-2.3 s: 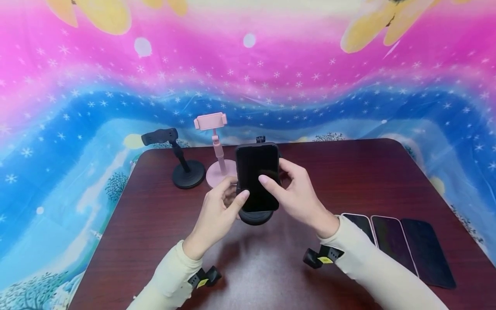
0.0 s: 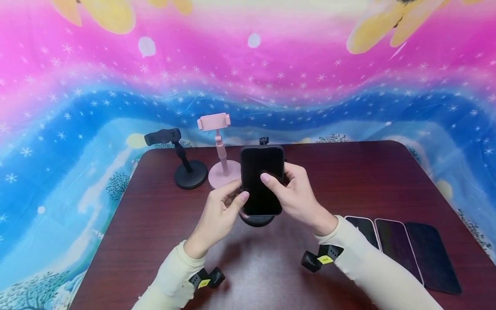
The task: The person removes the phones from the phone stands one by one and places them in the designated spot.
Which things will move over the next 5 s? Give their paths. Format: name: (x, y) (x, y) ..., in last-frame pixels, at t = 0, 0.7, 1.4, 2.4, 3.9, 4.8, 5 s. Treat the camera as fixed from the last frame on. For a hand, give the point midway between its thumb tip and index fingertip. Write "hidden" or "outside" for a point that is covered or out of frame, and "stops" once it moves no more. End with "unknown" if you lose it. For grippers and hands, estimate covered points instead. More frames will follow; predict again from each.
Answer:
black smartphone: (262, 181) (262, 181) (262, 180) (262, 179) (263, 174) (263, 170) (264, 169)
right hand: (262, 173) (262, 171) (263, 169) (264, 168) (264, 161) (265, 156) (265, 155)

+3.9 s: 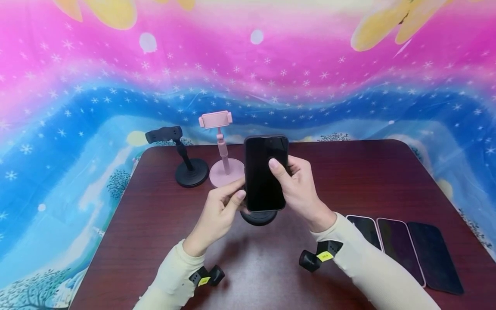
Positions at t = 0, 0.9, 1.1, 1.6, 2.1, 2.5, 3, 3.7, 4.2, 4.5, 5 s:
black smartphone: (266, 173) (266, 169) (267, 168) (266, 167) (267, 166) (266, 164) (267, 163) (268, 161) (270, 159) (271, 149) (269, 152)
right hand: (267, 160) (268, 155) (268, 154) (268, 152) (268, 151) (268, 150) (269, 149) (271, 147) (272, 143) (278, 136) (274, 136)

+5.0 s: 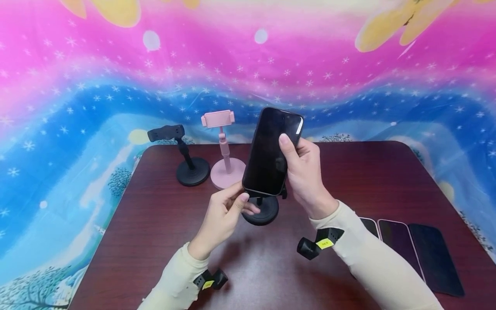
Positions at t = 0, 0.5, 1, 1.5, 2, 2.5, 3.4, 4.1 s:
black smartphone: (273, 152) (280, 147) (285, 152) (289, 158) (293, 165) (299, 173) (313, 184) (319, 191)
right hand: (278, 136) (285, 130) (290, 135) (295, 141) (298, 148) (304, 157) (318, 166) (324, 175)

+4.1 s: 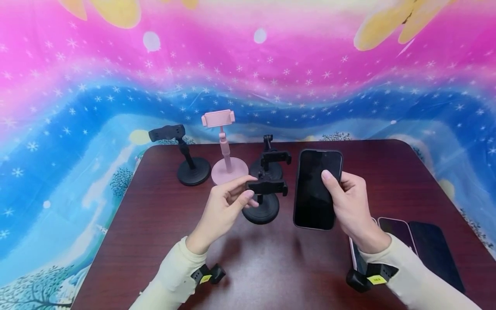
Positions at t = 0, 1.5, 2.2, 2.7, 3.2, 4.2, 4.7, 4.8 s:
black smartphone: (318, 189) (336, 198) (344, 200) (349, 202) (349, 207) (348, 217) stops
black phone stand with round base: (262, 199) (269, 202) (279, 199) (287, 194) (292, 187) (301, 173) (303, 170) (304, 169)
left hand: (258, 186) (266, 188) (276, 184) (284, 177) (290, 170) (302, 153) (306, 148) (307, 147)
right hand: (323, 173) (340, 182) (350, 184) (355, 185) (356, 191) (352, 205) (352, 209) (352, 209)

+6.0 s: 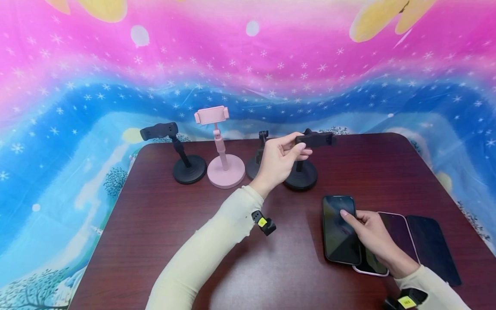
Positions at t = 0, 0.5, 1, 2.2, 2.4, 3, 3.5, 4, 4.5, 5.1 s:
black smartphone: (341, 230) (339, 231) (339, 233) (337, 233) (337, 232) (336, 233) (336, 238) stops
right hand: (343, 217) (340, 218) (339, 221) (345, 225) (348, 225) (349, 225) (350, 231) (348, 236) (349, 235) unknown

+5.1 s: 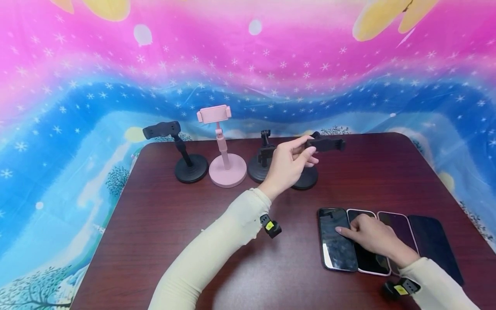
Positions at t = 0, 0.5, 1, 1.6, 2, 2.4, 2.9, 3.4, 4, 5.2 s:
left hand: (318, 142) (318, 142) (318, 142) (317, 142) (318, 142) (319, 142) (316, 143) (314, 146) (312, 151) (303, 172)

